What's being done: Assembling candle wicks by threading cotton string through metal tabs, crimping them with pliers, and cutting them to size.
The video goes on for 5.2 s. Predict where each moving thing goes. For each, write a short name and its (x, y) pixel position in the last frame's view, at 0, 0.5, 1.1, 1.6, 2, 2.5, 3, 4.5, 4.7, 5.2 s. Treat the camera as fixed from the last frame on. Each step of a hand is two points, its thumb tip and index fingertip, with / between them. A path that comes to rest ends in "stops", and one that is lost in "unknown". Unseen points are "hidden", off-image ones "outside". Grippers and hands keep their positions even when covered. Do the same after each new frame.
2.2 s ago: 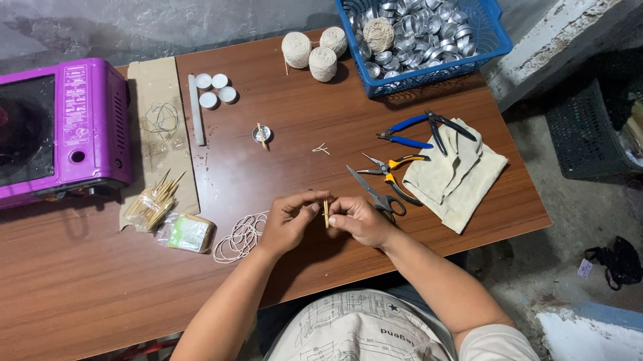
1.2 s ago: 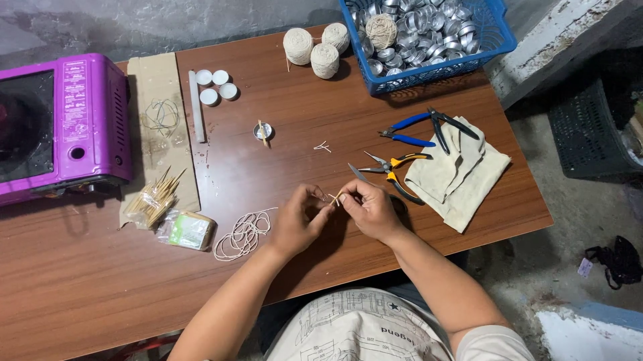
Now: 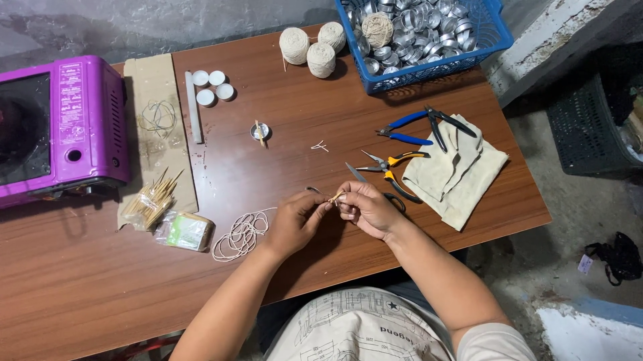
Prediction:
small wooden stick with cotton wick: (337, 198) (336, 196) (322, 189) (320, 189) (321, 188) (313, 189) (323, 201) (319, 196) (329, 195) (335, 194)
yellow-handled needle-nose pliers: (387, 166) (387, 166) (387, 166) (390, 166) (393, 154) (351, 216) (349, 232) (354, 226) (357, 217) (358, 213)
left hand: (331, 205)/(334, 202) (329, 201)/(330, 205) (318, 195)/(324, 195) (317, 194)/(323, 194) (316, 195)/(323, 196) (311, 193)/(317, 195) (308, 204)/(316, 202) (316, 201)/(315, 199) (326, 211)/(332, 213) (337, 209)/(324, 196)
right hand: (337, 198)/(340, 199) (336, 197)/(339, 199) (393, 191)/(395, 158) (396, 180)/(397, 158) (402, 168)/(395, 154) (362, 222)/(346, 221) (360, 238)/(340, 233) (356, 234)/(348, 215) (355, 225)/(353, 203) (355, 220)/(356, 195)

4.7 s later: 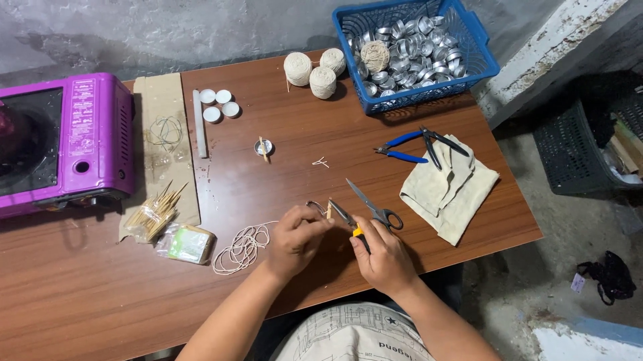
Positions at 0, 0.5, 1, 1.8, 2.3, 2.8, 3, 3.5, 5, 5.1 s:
small wooden stick with cotton wick: (329, 210) (334, 209) (327, 215) (324, 217) (321, 219) (319, 217) (314, 213) (306, 220) (326, 205) (328, 204)
yellow-handled needle-nose pliers: (356, 230) (356, 226) (348, 235) (348, 237) (345, 242) (350, 241) (350, 238) (348, 232) (347, 225) (347, 225)
left hand: (325, 224)/(332, 227) (336, 224)/(324, 211) (336, 234)/(329, 232) (331, 234)/(324, 231) (330, 232)/(321, 235) (305, 212)/(305, 213) (308, 213)/(303, 202) (314, 220)/(316, 216) (338, 215)/(338, 214) (332, 215)/(334, 212)
right hand: (353, 238)/(351, 217) (353, 234)/(355, 210) (347, 244)/(347, 220) (347, 247)/(340, 224) (346, 252)/(334, 237) (353, 248)/(340, 240) (353, 246)/(344, 234) (347, 241)/(347, 222) (343, 233)/(347, 213) (345, 232)/(347, 213)

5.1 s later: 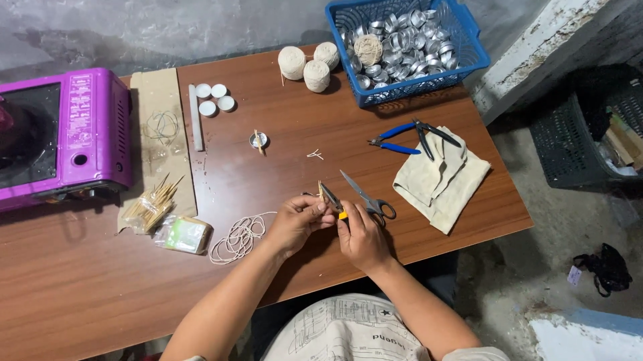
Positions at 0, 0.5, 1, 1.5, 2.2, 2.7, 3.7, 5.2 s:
small wooden stick with cotton wick: (321, 194) (317, 191) (317, 194) (309, 188) (321, 198) (320, 197) (330, 201) (323, 199)
yellow-handled needle-nose pliers: (341, 213) (336, 213) (336, 215) (384, 175) (380, 183) stops
left hand: (326, 204)/(328, 202) (322, 203)/(323, 201) (323, 202)/(320, 198) (317, 199)/(315, 196) (326, 207)/(324, 204) (330, 208)/(328, 208) (333, 212)/(331, 207) (328, 205)/(323, 199)
right hand: (339, 220)/(341, 201) (336, 220)/(330, 203) (334, 229)/(328, 208) (380, 184)/(386, 163) (341, 202)/(327, 195) (335, 206)/(321, 197) (333, 200)/(328, 196) (318, 216)/(314, 204)

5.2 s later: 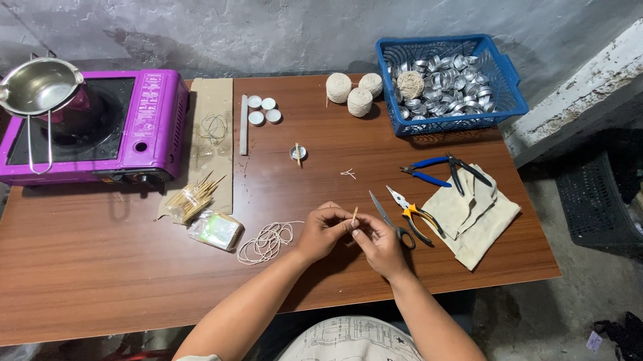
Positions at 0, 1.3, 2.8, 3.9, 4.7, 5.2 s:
small wooden stick with cotton wick: (355, 216) (336, 199) (323, 191) (321, 190) (319, 191) (230, 172)
left hand: (358, 223)/(354, 216) (341, 207)/(343, 211) (331, 198)/(334, 200) (331, 199)/(331, 204) (325, 200)/(326, 204) (237, 170)/(246, 179)
right hand: (348, 232)/(346, 219) (350, 226)/(350, 226) (347, 232)/(346, 229) (362, 208)/(360, 207) (417, 101)/(414, 97) (415, 105)/(414, 105)

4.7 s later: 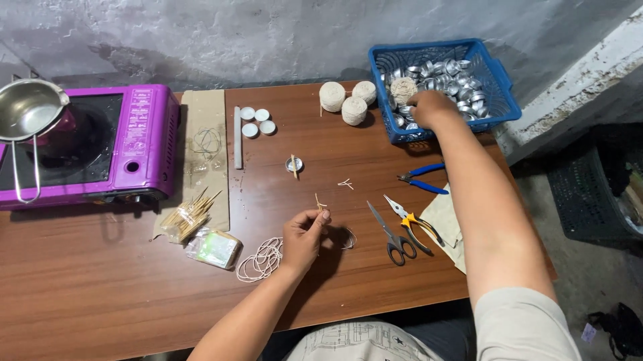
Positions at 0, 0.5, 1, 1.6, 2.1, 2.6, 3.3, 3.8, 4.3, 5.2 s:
small wooden stick with cotton wick: (318, 204) (227, 189) (311, 197) (309, 195) (310, 194) (287, 208) (312, 174) (327, 176) (323, 168) (322, 162)
aluminium tealight cup: hidden hidden (407, 97) (422, 89) (421, 93) (317, 142) (323, 160) stops
left hand: (325, 212)/(326, 216) (235, 187)/(244, 195) (319, 205)/(321, 207) (318, 202)/(320, 204) (320, 202)/(321, 204) (292, 216)/(295, 216) (318, 183)/(316, 185) (327, 187)/(327, 188) (323, 190)/(324, 193) (325, 192)/(326, 193)
right hand: (414, 108)/(409, 104) (411, 111)/(410, 111) (418, 94)/(414, 98) (430, 86)/(422, 92) (425, 91)/(423, 90) (315, 148)/(310, 131) (322, 194)/(318, 181) (336, 192)/(336, 179) (323, 176)/(326, 171) (324, 174)/(335, 163)

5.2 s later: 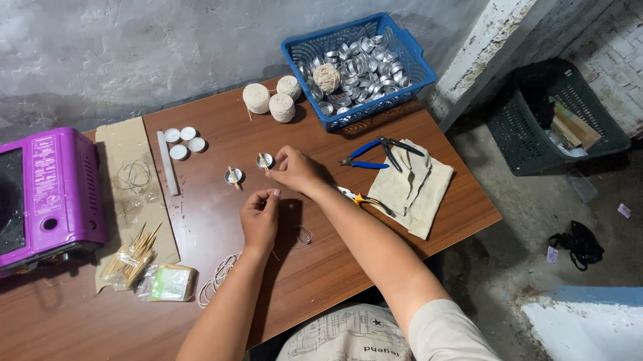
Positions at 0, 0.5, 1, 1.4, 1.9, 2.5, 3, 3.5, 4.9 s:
aluminium tealight cup: (264, 160) (264, 160) (252, 161) stops
left hand: (275, 191)/(277, 192) (278, 191)/(279, 191) (272, 190)/(273, 190) (244, 184)/(246, 186) (249, 190)/(206, 166) (236, 175)/(202, 153) (250, 182)/(214, 158) (257, 224)/(233, 201) (263, 220)/(255, 212)
right hand: (268, 174)/(278, 160) (262, 173)/(270, 155) (251, 172)/(259, 160) (268, 179)/(267, 154) (285, 211)/(280, 196) (283, 213)/(280, 197) (283, 210)/(279, 196) (270, 172)/(267, 153) (308, 253)/(296, 236)

